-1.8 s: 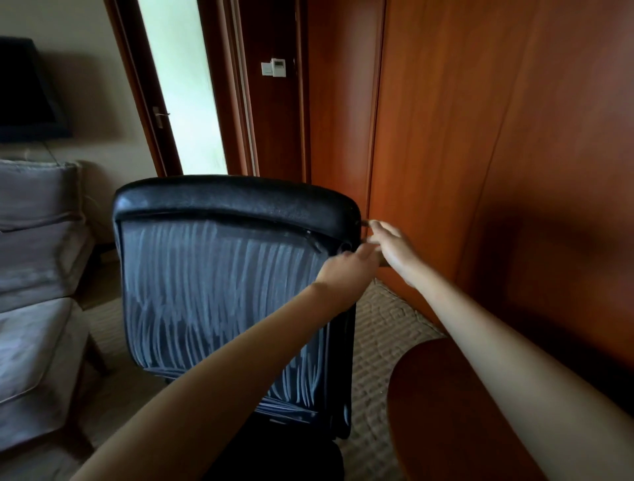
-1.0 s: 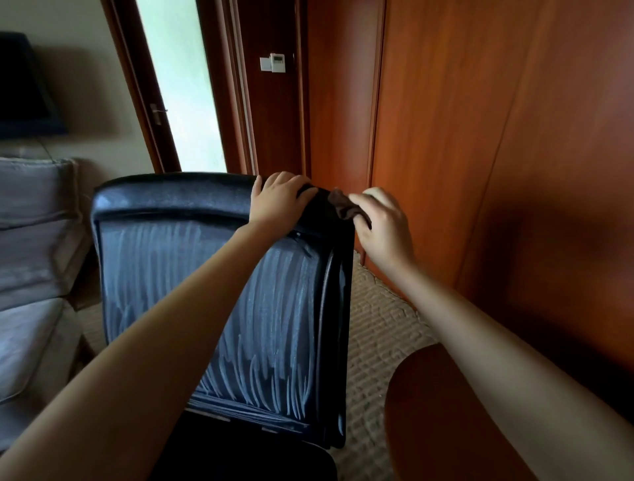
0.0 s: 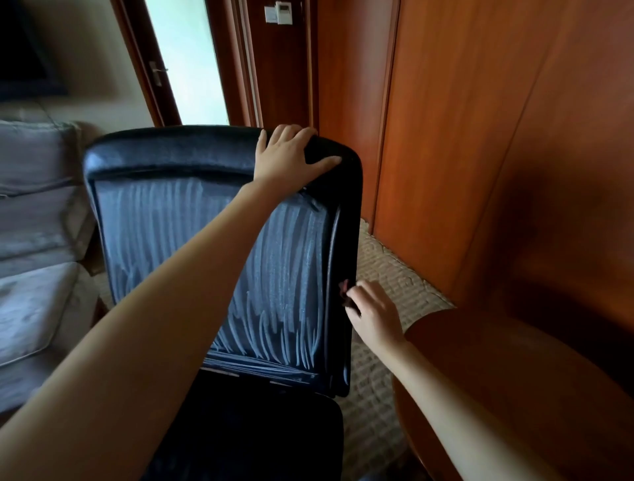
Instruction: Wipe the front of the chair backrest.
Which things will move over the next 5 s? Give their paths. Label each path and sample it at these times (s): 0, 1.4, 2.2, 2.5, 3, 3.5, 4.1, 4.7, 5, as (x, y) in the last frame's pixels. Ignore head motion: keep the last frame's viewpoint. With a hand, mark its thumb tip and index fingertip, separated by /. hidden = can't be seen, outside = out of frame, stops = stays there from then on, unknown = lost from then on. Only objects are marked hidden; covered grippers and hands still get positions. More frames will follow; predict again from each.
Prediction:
dark maroon cloth: (349, 295) (310, 229) (308, 242) (293, 186) (285, 208) (260, 242) (237, 182) (214, 187) (199, 196)
black leather office chair: (230, 276) (218, 279) (218, 275) (222, 279) (225, 280) (235, 277) (232, 275) (234, 273) (242, 269)
left hand: (336, 154)/(313, 127) (282, 145)/(265, 122) (285, 143)/(267, 120) (287, 142)/(270, 119) (285, 146)/(272, 119) (239, 154)/(221, 115) (240, 152)/(223, 115) (233, 143)/(224, 113) (191, 148)/(173, 121)
right hand: (351, 309)/(350, 296) (329, 224)/(321, 228) (321, 252)/(317, 246) (315, 182)/(306, 185) (303, 210)/(295, 210) (280, 234)/(273, 233) (252, 171)/(252, 180) (237, 185)/(231, 192) (215, 182)/(218, 193)

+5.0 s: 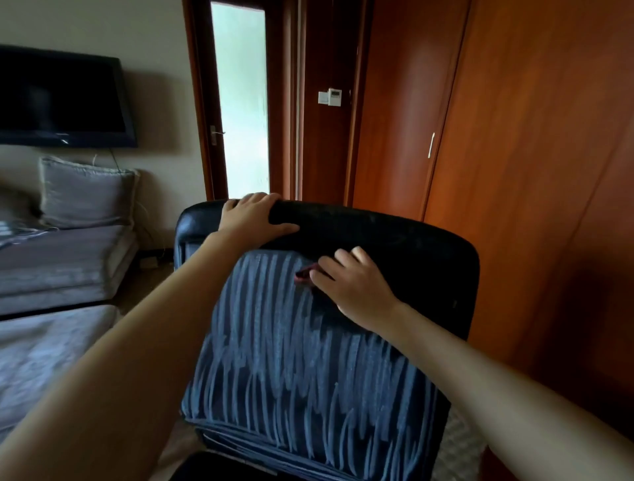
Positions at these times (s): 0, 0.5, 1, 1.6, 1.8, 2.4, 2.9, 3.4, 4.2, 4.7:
dark maroon cloth: (307, 276) (256, 285) (175, 320) (140, 292) (157, 263) (125, 265) (83, 332) (69, 345) (10, 337) (13, 295)
black leather office chair: (319, 352) (285, 350) (205, 357) (207, 355) (206, 355) (202, 359) (202, 361) (198, 363) (190, 360) (193, 355)
left hand: (295, 222)/(277, 194) (260, 218)/(235, 200) (162, 224)/(148, 197) (153, 224)/(144, 196) (97, 225)/(85, 208) (61, 241)/(39, 224) (41, 240)/(35, 217) (34, 239)/(29, 213) (15, 239)/(24, 218) (4, 244)/(16, 223)
right hand: (330, 265)/(323, 273) (284, 281)/(272, 281) (206, 309)/(190, 311) (164, 294)/(157, 301) (185, 261)/(170, 261) (153, 272)/(139, 269) (120, 326)/(104, 327) (110, 337)/(88, 340) (36, 316)/(46, 327) (39, 290)/(32, 288)

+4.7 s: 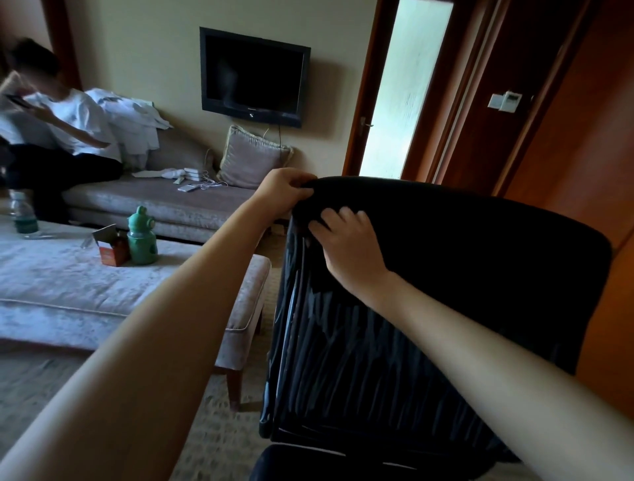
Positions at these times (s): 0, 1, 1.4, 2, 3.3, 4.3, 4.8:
dark maroon cloth: (311, 234) (308, 330) (343, 318) (382, 310) (442, 363) (505, 373) (531, 361)
left hand: (308, 192)/(313, 176) (315, 254)/(299, 260) (313, 258)/(298, 261) (329, 263)/(302, 260) (322, 264)/(301, 259) (465, 285)/(450, 230) (471, 281)/(447, 228)
right hand: (330, 236)/(321, 232) (332, 330)/(319, 326) (354, 317)/(345, 316) (404, 309)/(399, 312) (471, 361)/(459, 362) (541, 378)/(525, 372) (568, 369)/(547, 361)

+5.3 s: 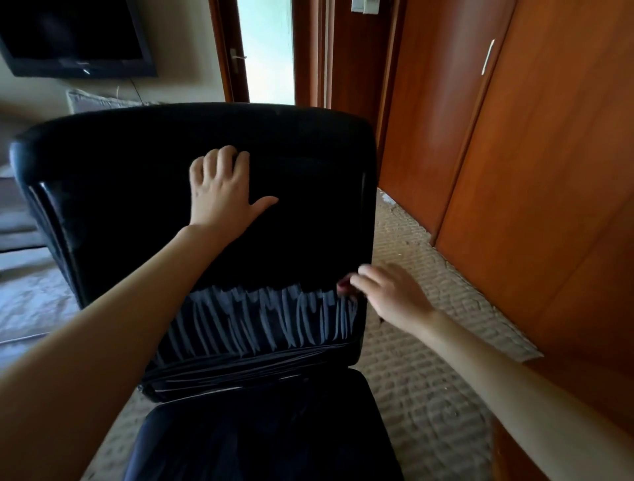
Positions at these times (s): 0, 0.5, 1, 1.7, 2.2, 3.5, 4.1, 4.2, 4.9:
dark maroon cloth: (348, 287) (344, 324) (344, 324) (315, 273) (299, 271) (252, 294) (219, 264) (224, 300) (206, 339)
left hand: (273, 196)/(240, 152) (302, 199)/(271, 149) (301, 200)/(272, 149) (292, 201)/(271, 147) (293, 201)/(271, 146) (169, 197)/(144, 154) (134, 206)/(93, 162) (136, 206)/(94, 162) (127, 216)/(94, 160)
right hand: (370, 287)/(357, 283) (356, 319)/(349, 321) (350, 317)/(353, 324) (337, 265)/(328, 271) (320, 266)/(313, 267) (272, 283)/(268, 289) (241, 258)/(237, 264) (239, 293)/(245, 303) (226, 323)/(228, 336)

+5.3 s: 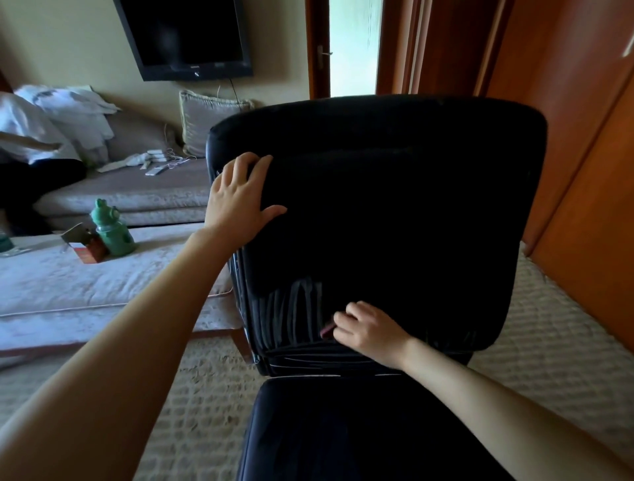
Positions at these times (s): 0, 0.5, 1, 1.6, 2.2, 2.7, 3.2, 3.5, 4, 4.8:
dark maroon cloth: (329, 330) (313, 333) (296, 336) (273, 332) (235, 259) (257, 353) (251, 354) (249, 363) (262, 346) (341, 367)
black leather office chair: (373, 251) (375, 246) (379, 241) (374, 240) (375, 241) (370, 239) (362, 240) (360, 239) (371, 244) (378, 243)
left hand: (283, 204)/(264, 150) (249, 196)/(212, 192) (238, 200)/(228, 210) (240, 202)/(226, 210) (241, 203)/(224, 210) (241, 205)/(228, 213) (245, 288)/(239, 298) (247, 296)/(239, 300) (246, 295)/(238, 301) (276, 316)/(245, 314)
right hand: (347, 318)/(348, 330) (332, 319)/(324, 322) (312, 322)/(311, 330) (291, 311)/(289, 319) (257, 254)/(252, 253) (268, 336)/(272, 345) (262, 337)/(263, 341) (260, 349)/(265, 355) (271, 334)/(278, 338) (354, 357)/(354, 361)

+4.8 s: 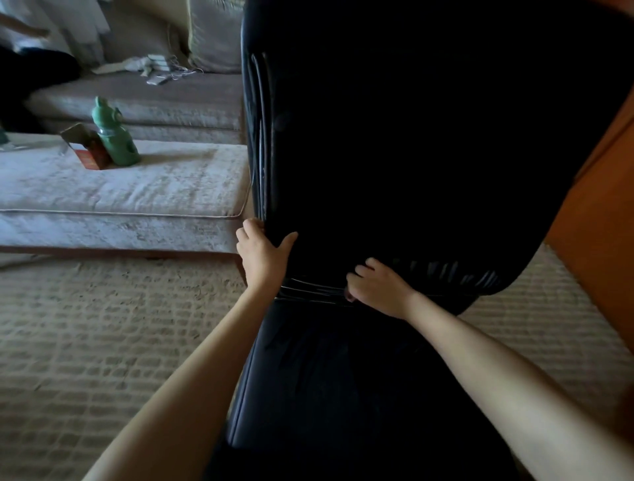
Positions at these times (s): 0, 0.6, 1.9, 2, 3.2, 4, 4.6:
dark maroon cloth: (351, 294) (364, 275) (505, 278) (502, 280) (493, 291) (490, 272) (466, 274)
black leather office chair: (414, 171) (411, 175) (396, 179) (396, 178) (396, 176) stops
right hand: (365, 286)/(364, 289) (380, 261)/(374, 262) (500, 258)/(498, 276) (521, 268)/(510, 283) (497, 278)/(499, 282) (472, 276)/(475, 269) (465, 278)/(451, 275)

